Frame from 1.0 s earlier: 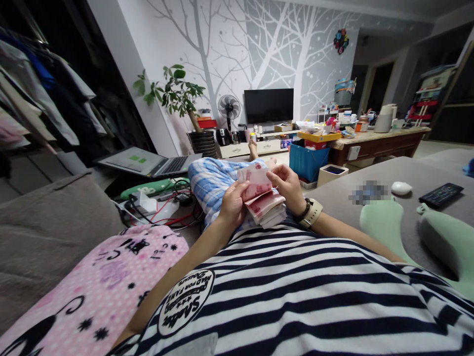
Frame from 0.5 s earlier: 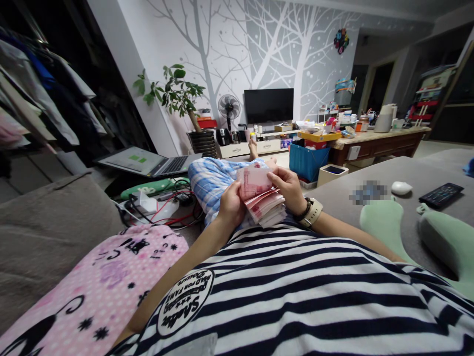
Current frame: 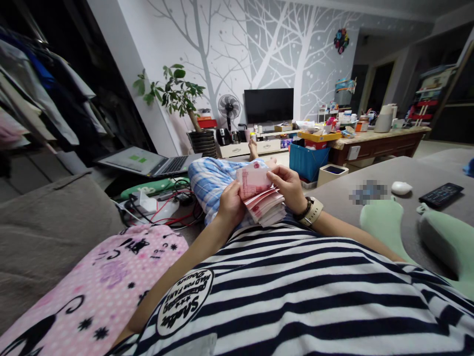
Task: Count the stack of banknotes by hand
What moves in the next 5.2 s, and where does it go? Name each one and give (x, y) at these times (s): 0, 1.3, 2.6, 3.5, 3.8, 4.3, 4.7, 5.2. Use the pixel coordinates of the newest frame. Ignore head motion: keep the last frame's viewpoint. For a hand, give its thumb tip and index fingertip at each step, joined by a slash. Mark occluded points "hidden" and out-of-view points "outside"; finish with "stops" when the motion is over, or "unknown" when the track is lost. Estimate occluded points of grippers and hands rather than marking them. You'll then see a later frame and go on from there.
stack of banknotes: (261, 195) (261, 196) (261, 196) (259, 201) (255, 198) (261, 180) (257, 180) (248, 178)
left hand: (247, 182)/(248, 177) (248, 179)/(246, 176) (245, 172)/(251, 170) (229, 170)/(238, 175) (233, 169)/(245, 175) (257, 182)/(257, 167) (251, 176)/(257, 173) (244, 171)/(247, 168)
right hand: (260, 170)/(271, 180) (266, 166)/(267, 184) (258, 171)/(271, 182) (262, 184)/(260, 188) (260, 194)/(251, 187) (256, 178)/(253, 169) (253, 184)/(250, 163) (250, 196)/(257, 153)

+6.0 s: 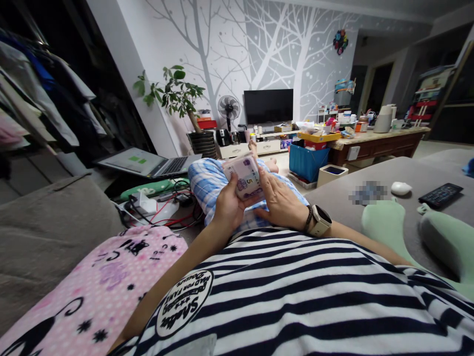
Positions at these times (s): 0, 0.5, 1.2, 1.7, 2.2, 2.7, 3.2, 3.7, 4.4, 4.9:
stack of banknotes: (243, 178) (245, 181) (253, 184) stops
left hand: (235, 171)/(241, 168) (244, 179)/(244, 172) (247, 177)/(253, 174) (244, 177)/(251, 173) (243, 181)/(250, 174) (250, 174)/(255, 177) (245, 175)/(253, 173) stops
right hand: (250, 212)/(248, 169) (255, 185)/(261, 178) (257, 179)/(274, 189) (258, 179)/(275, 189) (260, 178)/(272, 188) (259, 174)/(274, 185) (259, 175)/(274, 185) (259, 180)/(264, 187) (261, 181)/(271, 194) (267, 182)/(269, 193)

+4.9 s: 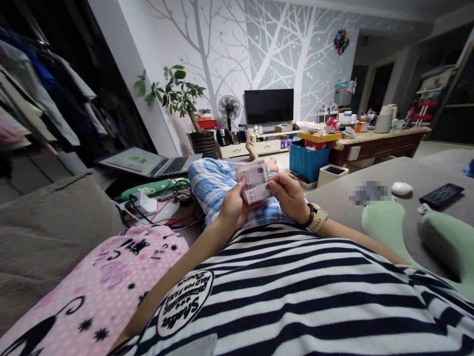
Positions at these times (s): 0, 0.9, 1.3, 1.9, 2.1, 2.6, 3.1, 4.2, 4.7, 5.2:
stack of banknotes: (254, 183) (257, 191) stops
left hand: (245, 174)/(253, 173) (253, 181)/(255, 172) (248, 173)/(254, 168) (252, 179)/(256, 172) (251, 180)/(256, 171) (252, 179)/(256, 174) (251, 179)/(253, 172) (257, 185)/(255, 174) (251, 176)/(256, 172) unknown
right hand: (267, 181)/(269, 193) (260, 177)/(274, 189) (261, 177)/(273, 186) (260, 180)/(269, 186) (260, 180)/(268, 186) (261, 186)/(264, 190) (260, 184)/(266, 192) (260, 177)/(274, 181) (262, 178)/(272, 188) (261, 179)/(272, 190)

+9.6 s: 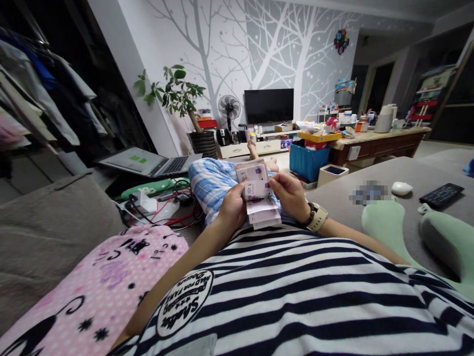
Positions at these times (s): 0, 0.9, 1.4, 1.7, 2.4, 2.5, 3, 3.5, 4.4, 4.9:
right hand: (265, 178)/(271, 191) (264, 175)/(273, 191) (257, 177)/(273, 189) (257, 178)/(273, 189) (256, 183)/(270, 191) (256, 183)/(269, 191) (260, 183)/(270, 191) (260, 182)/(271, 192) (266, 176)/(271, 194) (258, 176)/(273, 189)

